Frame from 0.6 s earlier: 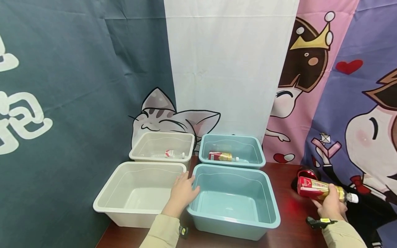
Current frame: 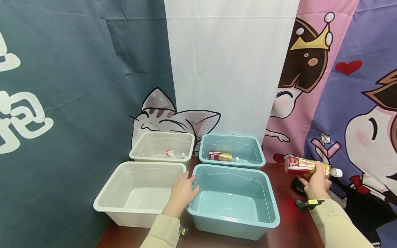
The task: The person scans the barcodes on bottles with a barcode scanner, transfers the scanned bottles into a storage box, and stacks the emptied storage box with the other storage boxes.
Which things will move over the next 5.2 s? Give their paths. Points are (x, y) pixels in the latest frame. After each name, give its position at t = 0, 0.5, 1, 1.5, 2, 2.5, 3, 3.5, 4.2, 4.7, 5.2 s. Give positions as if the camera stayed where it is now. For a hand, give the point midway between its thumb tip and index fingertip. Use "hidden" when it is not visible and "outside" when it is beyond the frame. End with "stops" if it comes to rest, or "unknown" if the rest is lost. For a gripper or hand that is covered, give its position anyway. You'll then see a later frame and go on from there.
red and gold labeled drink bottle: (311, 167) (289, 153) (263, 151) (245, 153) (240, 152) (229, 157) hidden hidden hidden hidden hidden
right hand: (322, 168) (301, 152) (271, 150) (252, 151) (246, 151) (245, 151) (257, 151) (268, 143) (267, 143) (267, 170) (269, 188)

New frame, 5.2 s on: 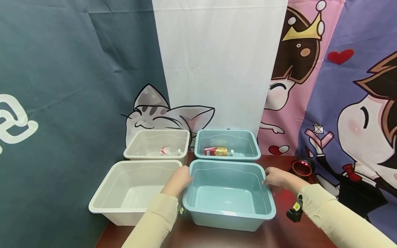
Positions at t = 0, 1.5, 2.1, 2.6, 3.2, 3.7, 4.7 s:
light blue plastic storage box: (228, 194) (229, 185) (228, 176) (223, 169) (215, 160) (203, 156) (157, 157)
left hand: (190, 179) (186, 156) (180, 144) (173, 137) (166, 126) (155, 123) (114, 127)
right hand: (264, 181) (266, 160) (270, 149) (267, 141) (262, 130) (250, 127) (208, 127)

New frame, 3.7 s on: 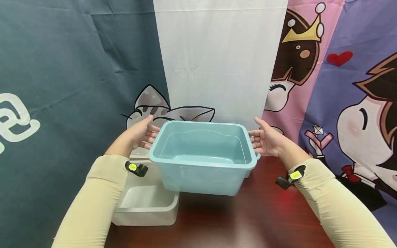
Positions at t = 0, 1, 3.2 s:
light blue plastic storage box: (203, 156) (156, 156) (135, 178)
left hand: (155, 123) (114, 127) (97, 158)
right hand: (250, 127) (208, 127) (180, 153)

